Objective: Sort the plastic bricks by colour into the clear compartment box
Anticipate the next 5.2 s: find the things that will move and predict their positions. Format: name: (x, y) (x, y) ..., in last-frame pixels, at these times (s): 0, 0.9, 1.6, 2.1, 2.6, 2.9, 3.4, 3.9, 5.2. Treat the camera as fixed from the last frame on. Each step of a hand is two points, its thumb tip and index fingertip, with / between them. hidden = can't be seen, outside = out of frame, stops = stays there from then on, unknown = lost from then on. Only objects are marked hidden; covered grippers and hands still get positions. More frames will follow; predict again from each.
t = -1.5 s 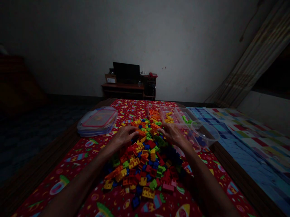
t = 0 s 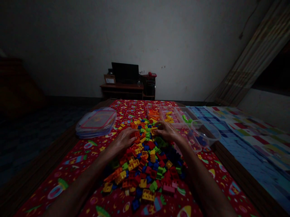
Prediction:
red brick: hidden hidden hidden hidden hidden hidden (155, 135) (155, 135) (161, 126)
left hand: (136, 137)/(139, 132) (137, 138)/(140, 132) (141, 141)/(146, 133) (143, 142)/(144, 138) (135, 140)/(141, 134) (131, 140)/(138, 134) (134, 137)/(139, 133) (136, 140)/(139, 134) (135, 139)/(140, 135)

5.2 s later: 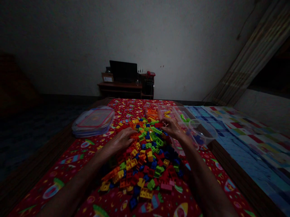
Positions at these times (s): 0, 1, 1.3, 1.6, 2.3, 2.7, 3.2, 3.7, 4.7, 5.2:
red brick: (159, 125) (177, 123) (177, 135) hidden hidden hidden hidden hidden hidden hidden
red brick: hidden hidden hidden hidden hidden hidden hidden hidden (158, 129) (163, 123)
left hand: (133, 138)/(138, 134) (135, 138)/(138, 134) (135, 138)/(139, 134) (135, 139)/(138, 135) (143, 139)/(144, 136) (141, 135)/(142, 130) (160, 173)/(166, 162) (152, 159)/(155, 153) (147, 139)/(149, 136) (146, 138)/(143, 138)
right hand: (162, 128)/(158, 125) (178, 124)/(179, 126) (173, 128)/(173, 131) (167, 136)/(166, 137) (151, 139)/(151, 138) (175, 127)/(174, 127) (162, 136)/(160, 135) (163, 135)/(161, 134) (160, 129)/(156, 129) (166, 127)/(162, 124)

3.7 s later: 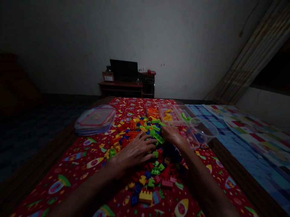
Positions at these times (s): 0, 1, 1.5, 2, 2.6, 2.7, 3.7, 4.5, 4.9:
red brick: hidden (158, 128) (164, 121) (175, 132) hidden hidden hidden hidden hidden
lime green brick: hidden hidden hidden hidden hidden (161, 126) (185, 110) hidden hidden
left hand: (153, 156)/(156, 151) (148, 137)/(150, 134) (147, 136)/(144, 136) (147, 139)/(143, 138) stops
right hand: (164, 133)/(161, 132) (161, 127)/(157, 127) (167, 125)/(162, 122) (177, 123)/(175, 123) (161, 133)/(159, 128) (162, 134)/(159, 130) (187, 113)/(187, 111) (162, 131)/(160, 129) (162, 129)/(162, 128)

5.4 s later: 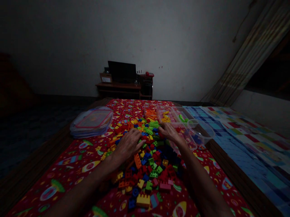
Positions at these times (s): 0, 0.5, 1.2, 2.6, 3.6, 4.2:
long lime green brick: (160, 128) (176, 114) hidden hidden hidden hidden
left hand: (145, 141)/(141, 142) (143, 140)/(141, 140) (136, 131)/(136, 132) (139, 137)/(140, 138) stops
right hand: (160, 128)/(160, 131) (179, 116)/(178, 118) unknown

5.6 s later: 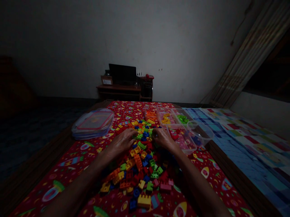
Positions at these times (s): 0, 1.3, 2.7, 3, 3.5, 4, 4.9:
long red brick: hidden hidden (124, 152) (127, 151) (135, 142) (149, 129) (177, 135)
left hand: (133, 139)/(138, 135) (136, 140)/(136, 137) (121, 142)/(125, 138) (122, 150)/(127, 146) (132, 139)/(130, 139) (127, 128)/(127, 127) (122, 134)/(121, 131)
right hand: (155, 137)/(153, 136) (157, 131)/(154, 132) (149, 143)/(149, 145) (147, 141)/(149, 140) (140, 147)/(139, 144) (153, 132)/(149, 131) (176, 124)/(176, 127)

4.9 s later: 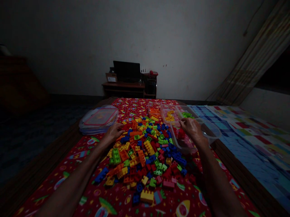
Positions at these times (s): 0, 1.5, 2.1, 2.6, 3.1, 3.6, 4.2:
small red brick: hidden hidden hidden hidden (162, 132) (178, 130) hidden
left hand: (126, 130)/(125, 127) (144, 132)/(145, 130) (137, 131)/(140, 129) (139, 133)/(140, 132) (141, 135)/(141, 128) (140, 132)/(141, 127) (145, 135)/(146, 128)
right hand: (180, 122)/(180, 124) (165, 128)/(165, 129) (169, 129)/(168, 132) (155, 137)/(155, 139) (163, 133)/(162, 135) (180, 128)/(179, 129) (151, 139)/(149, 140)

